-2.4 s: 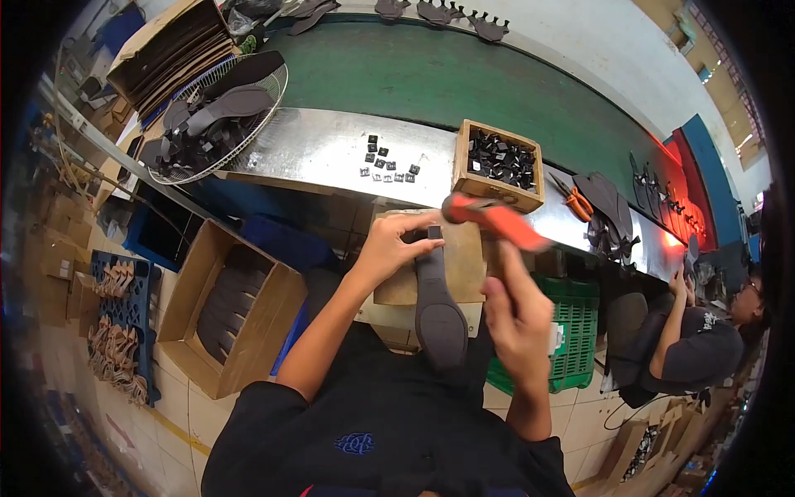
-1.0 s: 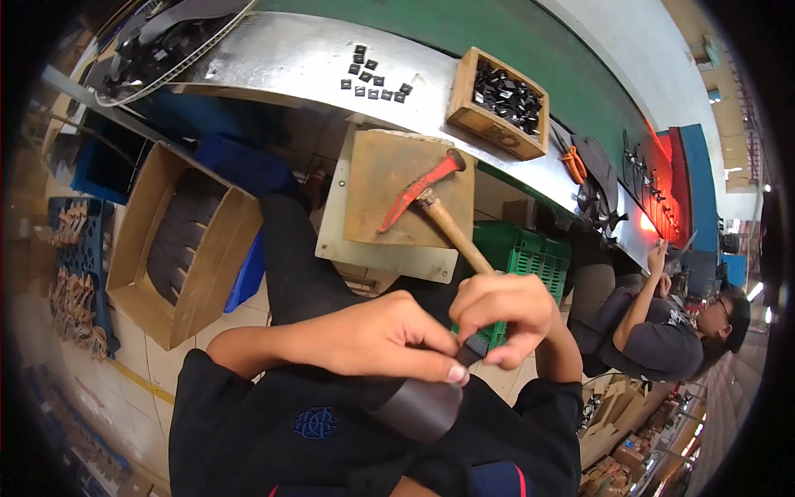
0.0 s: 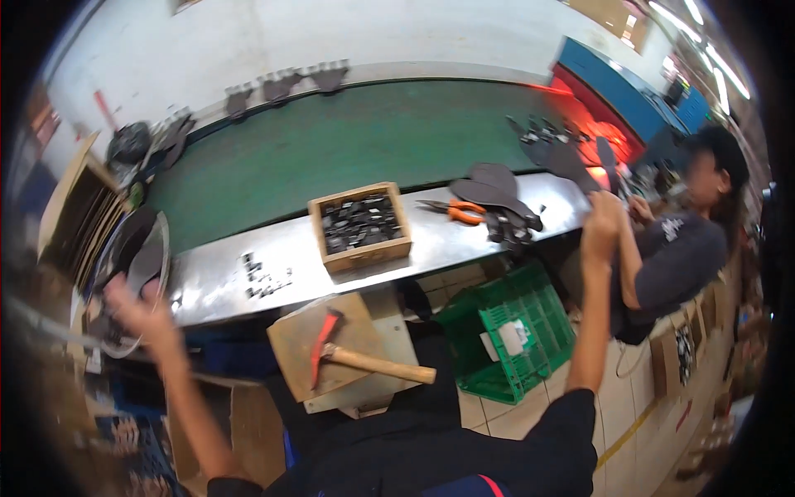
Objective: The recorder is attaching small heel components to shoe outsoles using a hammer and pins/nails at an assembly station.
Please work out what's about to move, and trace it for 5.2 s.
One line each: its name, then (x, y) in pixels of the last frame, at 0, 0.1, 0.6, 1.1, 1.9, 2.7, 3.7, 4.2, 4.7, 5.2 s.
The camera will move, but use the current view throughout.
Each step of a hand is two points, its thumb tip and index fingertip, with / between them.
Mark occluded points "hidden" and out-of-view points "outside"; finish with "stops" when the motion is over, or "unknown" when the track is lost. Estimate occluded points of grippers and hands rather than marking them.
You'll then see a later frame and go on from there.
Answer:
red-headed hammer with wooden handle: (345, 357) (345, 357) (346, 350) (484, 344) (381, 296) (334, 287) (341, 331) (375, 345) (340, 330) (347, 355)
dark heeled shoe outsole: (574, 168) (564, 163) (316, 386) (338, 364) (338, 364) (358, 371) (361, 374) (358, 376) (371, 442) (376, 484)
small black heel tip: (285, 271) (285, 271) (285, 271) (285, 271) (336, 321) (314, 317) (324, 319) (321, 318) (334, 413) (316, 455)
left hand: (151, 282)/(118, 274) (271, 291)/(237, 234) (301, 364)/(300, 351) (298, 286)/(276, 273) (332, 336)/(336, 326) (333, 325)/(321, 317) (329, 326)/(325, 309) (338, 345)/(277, 288) (350, 421)/(350, 404) (365, 467)/(371, 462)
right hand: (594, 209)/(595, 196) (608, 215)/(602, 186) (362, 377)/(370, 322) (462, 352)/(468, 361) (346, 321)/(344, 314) (324, 319)/(321, 306) (348, 358)/(342, 321) (361, 376)/(351, 347) (359, 348)/(336, 321) (376, 460)/(361, 440)

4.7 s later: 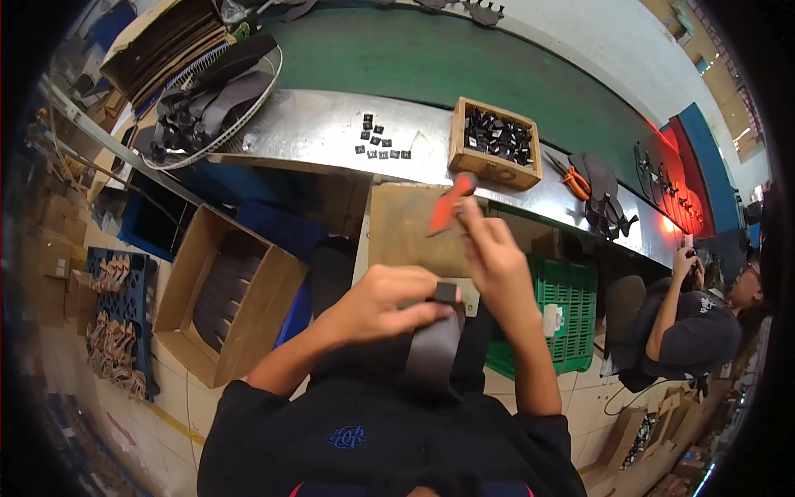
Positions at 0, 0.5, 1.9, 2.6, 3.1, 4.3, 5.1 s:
red-headed hammer with wooden handle: (462, 215) (441, 248) (441, 248) (441, 248) (442, 251) (552, 218) (453, 179)
dark heeled shoe outsole: (435, 348) (440, 395) hidden hidden hidden hidden hidden
dark heeled shoe outsole: hidden hidden (661, 176) (201, 45) (202, 74) stops
dark heeled shoe outsole: hidden hidden (598, 182) (603, 174) (391, 232) (449, 257) (439, 269)
small black heel tip: (446, 292) (467, 320) hidden hidden hidden hidden hidden
small black heel tip: (405, 154) (405, 154) (405, 154) (405, 154) (405, 154) (447, 156) (433, 194)
left hand: (441, 312)/(447, 294) (467, 363)/(461, 363) (586, 237)/(594, 210) (593, 215)/(607, 203) (402, 185)/(423, 184) (424, 170)/(440, 162) (425, 211)/(426, 195)
right hand: (470, 242)/(469, 202) (484, 357)/(469, 330) (683, 176)/(691, 176) outside (456, 282)/(471, 263) (520, 220)/(512, 209) (446, 206)/(449, 192)

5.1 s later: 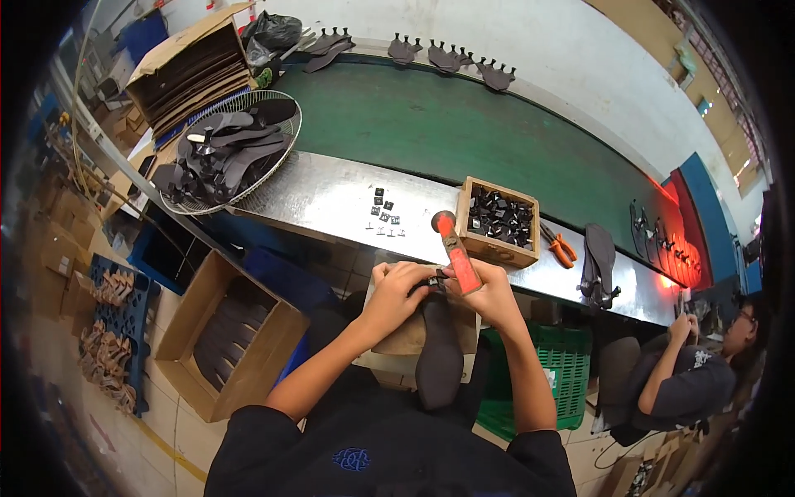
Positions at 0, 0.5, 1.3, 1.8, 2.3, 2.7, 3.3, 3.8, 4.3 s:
red-headed hammer with wooden handle: (457, 261) (455, 268) (459, 272) (497, 279) (487, 310) (483, 304) (447, 323) stops
dark heeled shoe outsole: (439, 342) (437, 344) (435, 347) (436, 348) (436, 350) (437, 352) (440, 446) (445, 464) (308, 165)
dark heeled shoe outsole: hidden hidden hidden hidden hidden hidden hidden (593, 297) (633, 267)
small black heel tip: (437, 276) (439, 279) (438, 280) (438, 282) (440, 280) (437, 283) (457, 394) (476, 414) hidden
left hand: (429, 290)/(431, 274) (430, 294)/(432, 278) (439, 292)/(438, 273) (433, 293)/(439, 274) (438, 307)/(412, 240) (434, 308)/(432, 272) (456, 414)/(461, 431) (469, 430)/(471, 450) (220, 170)/(237, 166)
right hand: (449, 287)/(452, 273) (450, 290)/(453, 275) (451, 289)/(454, 279) (494, 319)/(499, 279) (483, 336)/(491, 300) (483, 337)/(492, 301) (486, 382)/(447, 380) (490, 417)/(463, 405) (615, 294)/(624, 293)

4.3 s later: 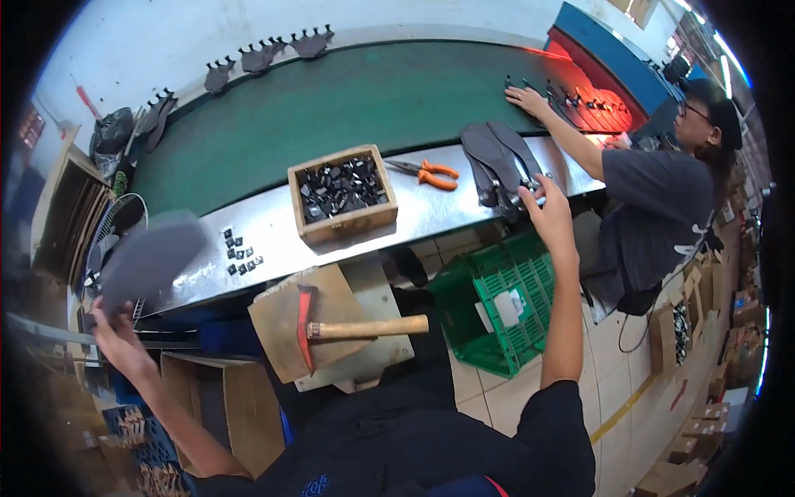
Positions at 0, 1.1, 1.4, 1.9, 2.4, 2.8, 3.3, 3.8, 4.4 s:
red-headed hammer with wooden handle: (333, 331) (347, 320) (483, 295) (403, 271) (353, 255) (333, 248) (306, 276) (304, 277) (307, 318)
dark heeled shoe outsole: (149, 261) (123, 272) stops
dark heeled shoe outsole: (519, 155) (176, 439) (303, 357) (309, 346) (309, 346) (326, 359) (332, 365) (330, 367) (339, 363)
small black heel tip: (258, 260) (258, 260) (258, 260) (266, 250) (313, 294) (306, 298) (301, 302) stops
left hand: (98, 311)/(109, 297) (261, 393)/(168, 343) (302, 283)/(288, 263) (267, 262)/(263, 258) (307, 294)/(281, 271) (316, 304)/(306, 291) (315, 310)/(303, 295) (308, 310)/(303, 292) (314, 321)/(286, 282)
right hand: (522, 191)/(535, 183) (364, 344)/(374, 315) (459, 306)/(472, 322) (374, 289)/(367, 287) (319, 292)/(322, 286) (310, 281)/(316, 275) (307, 305)/(303, 292) (318, 311)/(305, 289) (335, 346)/(315, 311)

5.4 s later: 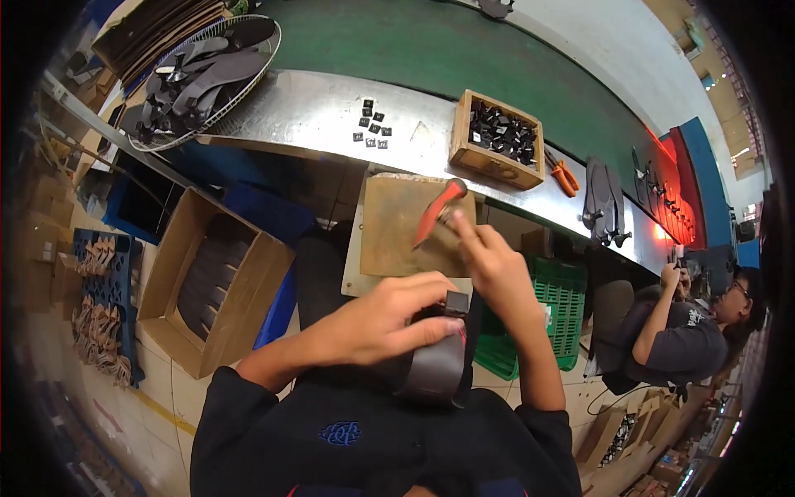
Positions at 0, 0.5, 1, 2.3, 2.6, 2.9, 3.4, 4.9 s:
red-headed hammer with wooden handle: (451, 220) (448, 237) (448, 237) (451, 241) (557, 272) (568, 285) (548, 213) (451, 191)
dark heeled shoe outsole: (437, 358) (453, 385) (476, 335) (221, 70) stops
dark heeled shoe outsole: hidden hidden hidden (414, 263) (435, 243) (435, 239) (435, 239) (438, 270)
small black heel tip: (457, 302) (481, 317) (516, 277) hidden hidden hidden hidden hidden
small black heel tip: (386, 132) (386, 132) (386, 132) (386, 132) (386, 132) (414, 152) (473, 202) (433, 191)
left hand: (450, 325)/(453, 312) (481, 343)/(481, 376) (502, 293)/(496, 315) (449, 213)/(432, 145) (441, 174)/(426, 142) (383, 134)/(381, 128) (476, 209)/(492, 192) (436, 208)/(436, 178)
right hand: (476, 252)/(464, 213) (500, 320)/(460, 310) (528, 294)/(509, 263) (458, 271)/(482, 243) (532, 285)/(534, 295) (544, 281)/(524, 292) (505, 218)/(500, 194) (450, 207)/(452, 192)

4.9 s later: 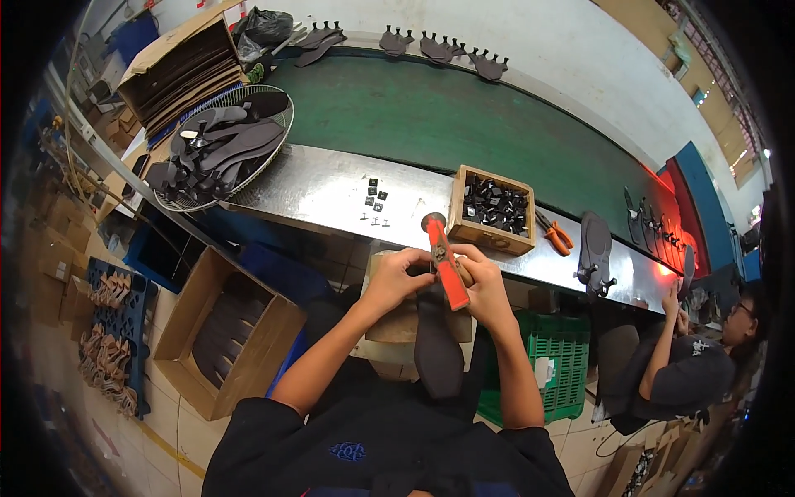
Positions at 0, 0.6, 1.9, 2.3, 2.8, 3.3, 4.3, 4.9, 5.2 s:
red-headed hammer with wooden handle: (446, 266) (504, 277) (521, 274) (442, 312) (442, 312) (442, 312) (442, 312) (442, 312) (456, 322)
dark heeled shoe outsole: (436, 335) (435, 334) (439, 353) (438, 454) (443, 485) (448, 476) (561, 364) stops
dark heeled shoe outsole: hidden (608, 252) (608, 252) (608, 252) (608, 252) (608, 252) (630, 251) (480, 296) (419, 318)
small black heel tip: (432, 265) (437, 268) (439, 306) (446, 395) (446, 425) (481, 409) hidden hidden hidden
left hand: (434, 280)/(434, 253) (437, 281)/(439, 265) (435, 322)/(436, 310) (440, 425)/(449, 422) (458, 449)/(467, 460) (477, 434)/(482, 447) (560, 316)/(563, 285) (490, 309)/(467, 236) (437, 278)/(426, 241)
right hand: (446, 280)/(447, 267) (496, 307)/(497, 276) (507, 305)/(513, 274) (453, 380)/(442, 357) (498, 440)/(439, 429) (517, 408)/(459, 408) (627, 265)/(630, 267) (502, 310)/(543, 253) (474, 335)/(489, 340)

